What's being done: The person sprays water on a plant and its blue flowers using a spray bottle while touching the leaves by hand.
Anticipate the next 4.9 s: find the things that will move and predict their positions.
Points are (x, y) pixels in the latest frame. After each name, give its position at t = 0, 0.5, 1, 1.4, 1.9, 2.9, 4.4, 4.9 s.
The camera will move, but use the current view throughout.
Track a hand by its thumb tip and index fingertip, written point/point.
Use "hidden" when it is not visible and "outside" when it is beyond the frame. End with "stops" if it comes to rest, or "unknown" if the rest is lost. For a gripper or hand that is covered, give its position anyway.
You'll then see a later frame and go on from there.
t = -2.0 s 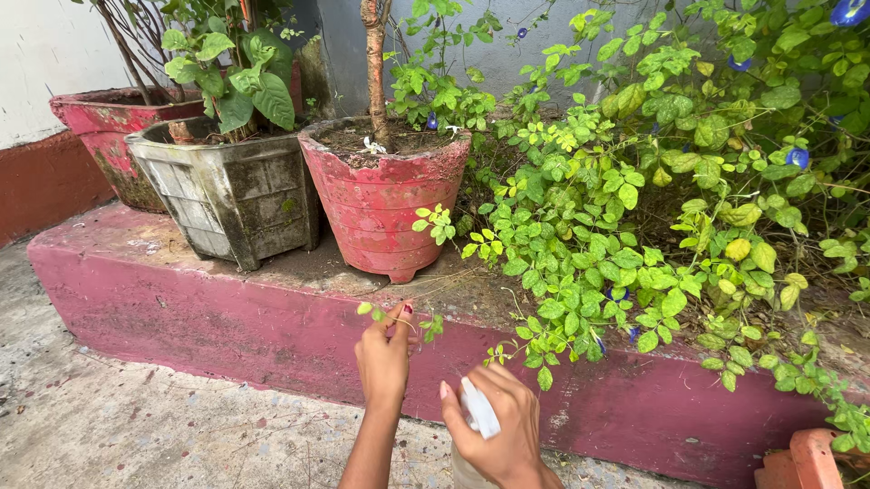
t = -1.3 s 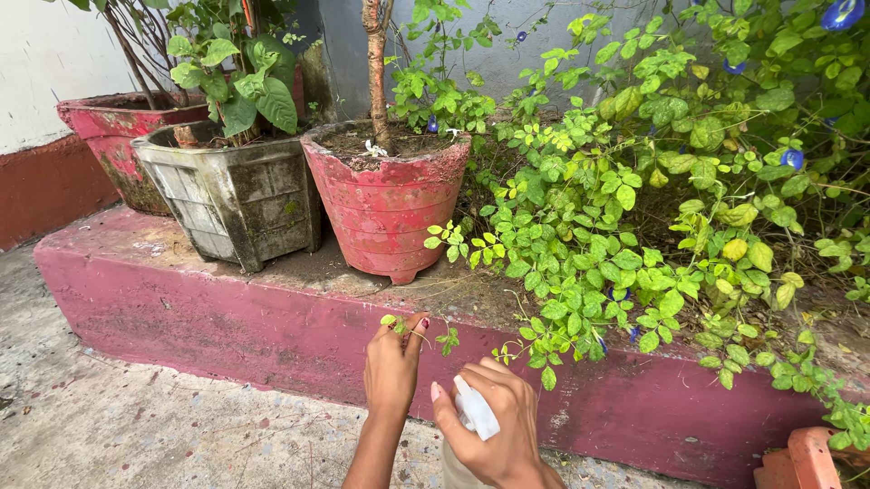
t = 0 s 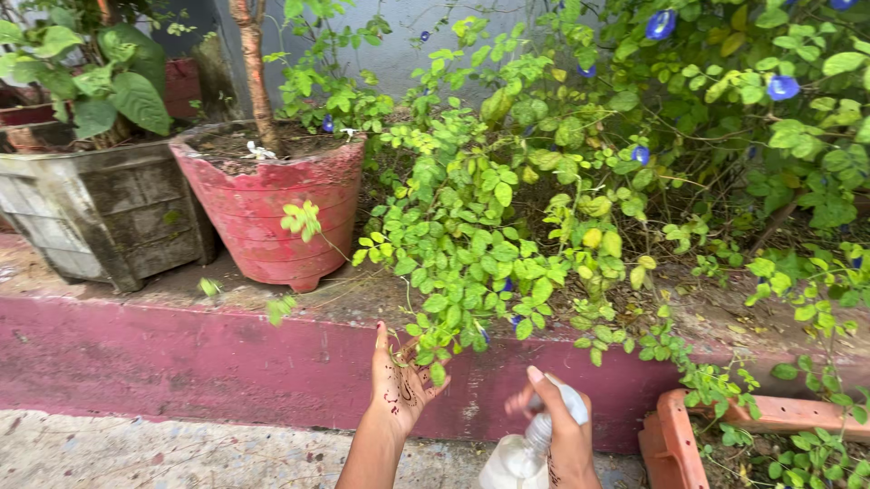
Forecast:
clear spray bottle with white trigger head: (523, 451) (538, 438) (563, 448) (571, 444) (648, 456) (672, 462) (698, 469) (716, 475)
left hand: (377, 325)/(423, 334) (381, 320)/(422, 322) (379, 320)/(426, 323) (380, 354)/(442, 340) (523, 356)/(542, 370) (556, 330)/(574, 343) (574, 327)/(572, 330) (559, 325)/(586, 331)
right hand: (540, 374)/(526, 404) (580, 346)/(554, 375) (617, 359)/(584, 392) (641, 366)/(606, 384) (693, 361)/(659, 401) (707, 373)/(676, 405) (754, 385)/(710, 425) (794, 392)/(737, 413)

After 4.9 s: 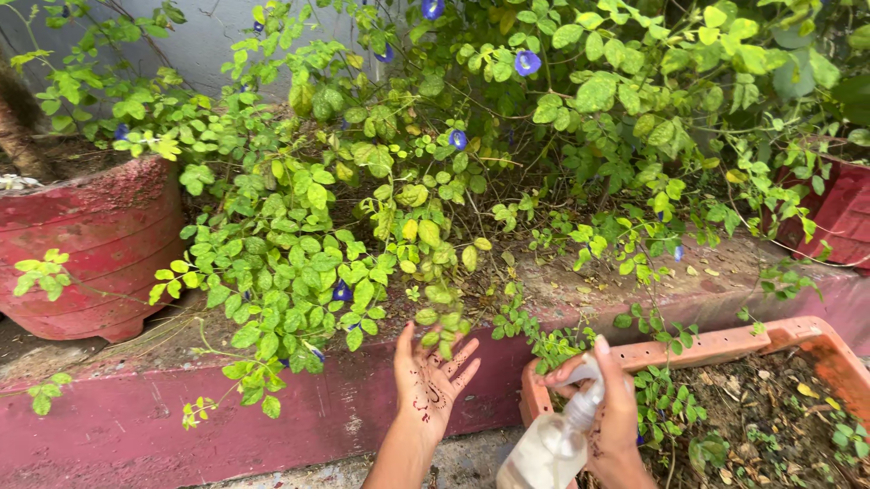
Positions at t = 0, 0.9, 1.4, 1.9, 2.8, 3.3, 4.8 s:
clear spray bottle with white trigger head: (556, 440) (612, 440) (609, 446) (642, 466) (638, 488) outside (646, 488)
left hand: (408, 323)/(443, 322) (465, 328)/(487, 329) (482, 320)/(502, 333) (478, 318)/(516, 324) stops
right hand: (609, 345)/(569, 375) (645, 355)/(615, 394) (637, 360)/(605, 397) (659, 363)/(635, 412) (651, 392)/(629, 433) (657, 402)/(627, 438) (664, 394)/(639, 437)

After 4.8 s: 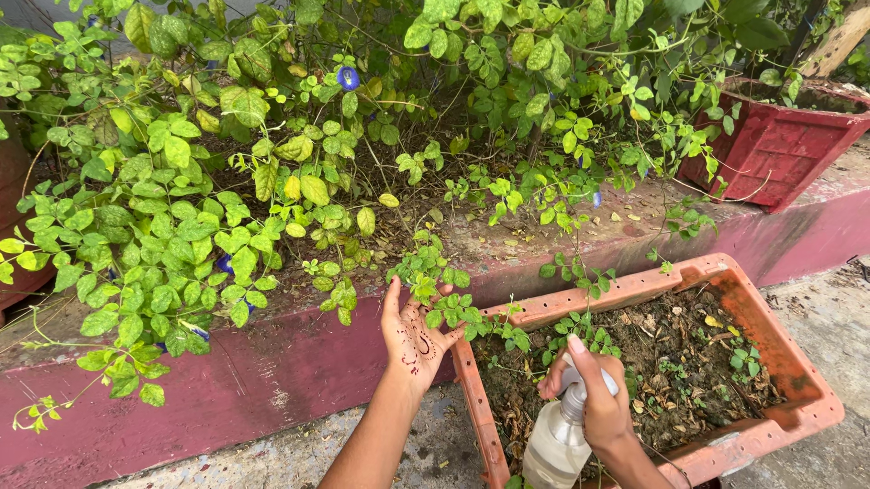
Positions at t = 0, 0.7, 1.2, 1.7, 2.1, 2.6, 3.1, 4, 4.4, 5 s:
clear spray bottle with white trigger head: (560, 433) (562, 434) (562, 436) (578, 440) (589, 438) (590, 436) (583, 436) (517, 431) (514, 446) (492, 415)
left hand: (392, 278)/(432, 279) (394, 279)/(434, 278) (393, 280)/(433, 276) (393, 279)/(432, 277) (394, 280)/(433, 277) (394, 279)/(432, 278) (393, 281)/(434, 277) (387, 283)/(428, 279) (389, 283)/(432, 282) (377, 289)/(420, 287)
right hand: (578, 340)/(556, 384) (574, 347)/(552, 386) (570, 348)/(549, 392) (589, 346)/(564, 384) (606, 345)/(576, 384) (606, 341)/(585, 382) (597, 350)/(572, 381) (496, 404)/(512, 400) (471, 453)/(490, 425) (456, 400)/(469, 363)

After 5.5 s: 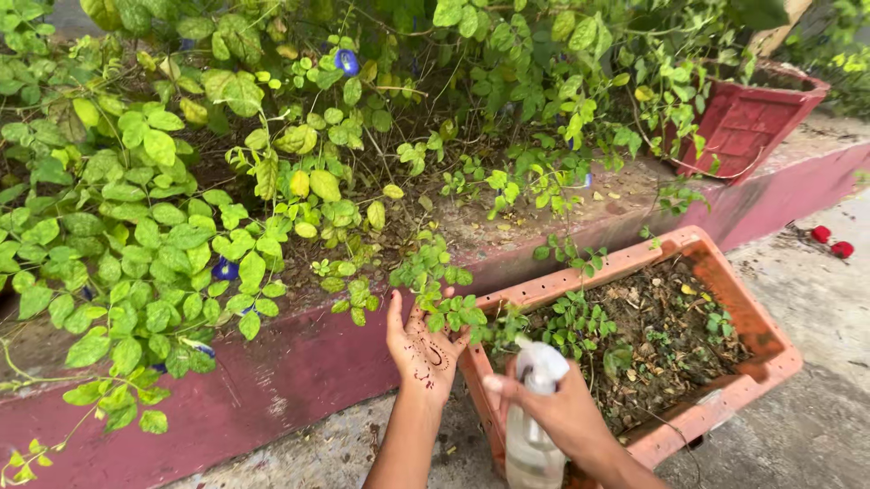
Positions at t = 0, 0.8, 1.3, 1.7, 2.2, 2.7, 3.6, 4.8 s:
clear spray bottle with white trigger head: (534, 425) (536, 430) (548, 435) (535, 439) (528, 443) (536, 434) (527, 394) (518, 398)
left hand: (392, 293)/(431, 286) (391, 300)/(415, 290) (396, 304)/(425, 293) (397, 306)/(429, 294) (394, 308)/(427, 294) (394, 311)/(424, 296) (393, 286)/(414, 275) (382, 289)/(410, 269)
right hand: (491, 383)/(507, 386) (484, 397)/(496, 404) (499, 393)/(515, 409) (491, 387)/(503, 405) (491, 399)/(494, 395) (497, 381)/(505, 401) (501, 333)/(506, 341) (497, 327)/(503, 349)

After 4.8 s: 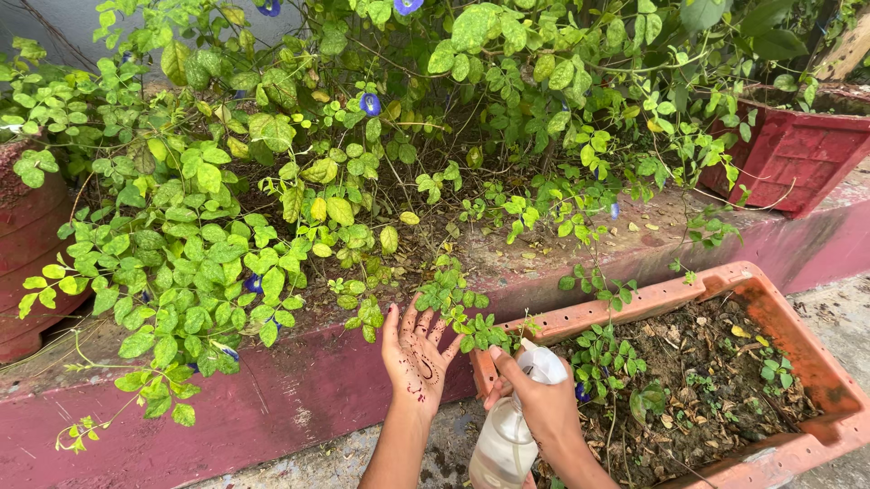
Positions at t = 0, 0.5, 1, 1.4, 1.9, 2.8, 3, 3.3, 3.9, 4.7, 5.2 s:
clear spray bottle with white trigger head: (513, 427) (516, 423) (511, 428) (510, 430) (512, 431) (521, 435) (528, 443) (535, 447) (537, 452) (597, 464) (623, 482)
left hand: (389, 307)/(421, 291) (384, 309)/(418, 289) (382, 308)/(416, 288) (382, 309)/(417, 288) (381, 308)/(416, 287) (385, 319)/(416, 306) (398, 320)/(427, 312) (416, 325)/(454, 320) (424, 325)/(460, 320) (498, 361)/(497, 344) (521, 365)/(516, 345)
right hand: (495, 352)/(502, 375) (488, 355)/(507, 371) (482, 365)/(499, 383) (490, 360)/(511, 379) (510, 353)/(506, 375) (535, 354)/(524, 378) (547, 354)/(533, 387) (557, 351)/(539, 392) (553, 356)/(536, 395) (612, 375)/(586, 396) (629, 384)/(605, 417)

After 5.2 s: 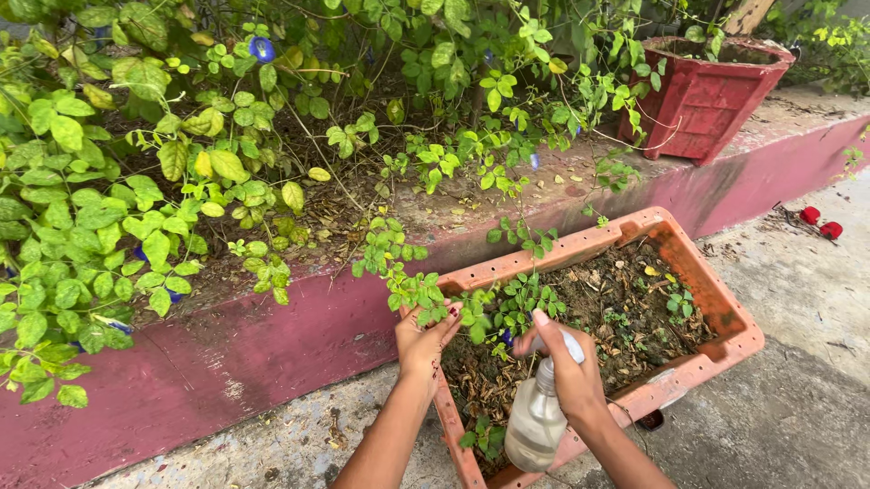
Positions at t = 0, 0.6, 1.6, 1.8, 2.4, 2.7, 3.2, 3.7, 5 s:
left hand: (453, 318)/(447, 299) (439, 307)/(436, 289) (433, 300)/(431, 292) (435, 301)/(433, 295) (437, 299)/(432, 293) (436, 297)/(432, 293) (437, 298)/(432, 292) (437, 302)/(433, 295) (420, 305)/(421, 294)
right hand: (544, 321)/(525, 355) (537, 329)/(526, 365) (531, 333)/(519, 366) (526, 331)/(518, 363) (526, 331)/(520, 358) (524, 335)/(517, 366) (523, 334)/(519, 366) (560, 313)/(547, 348) (556, 312)/(542, 357)

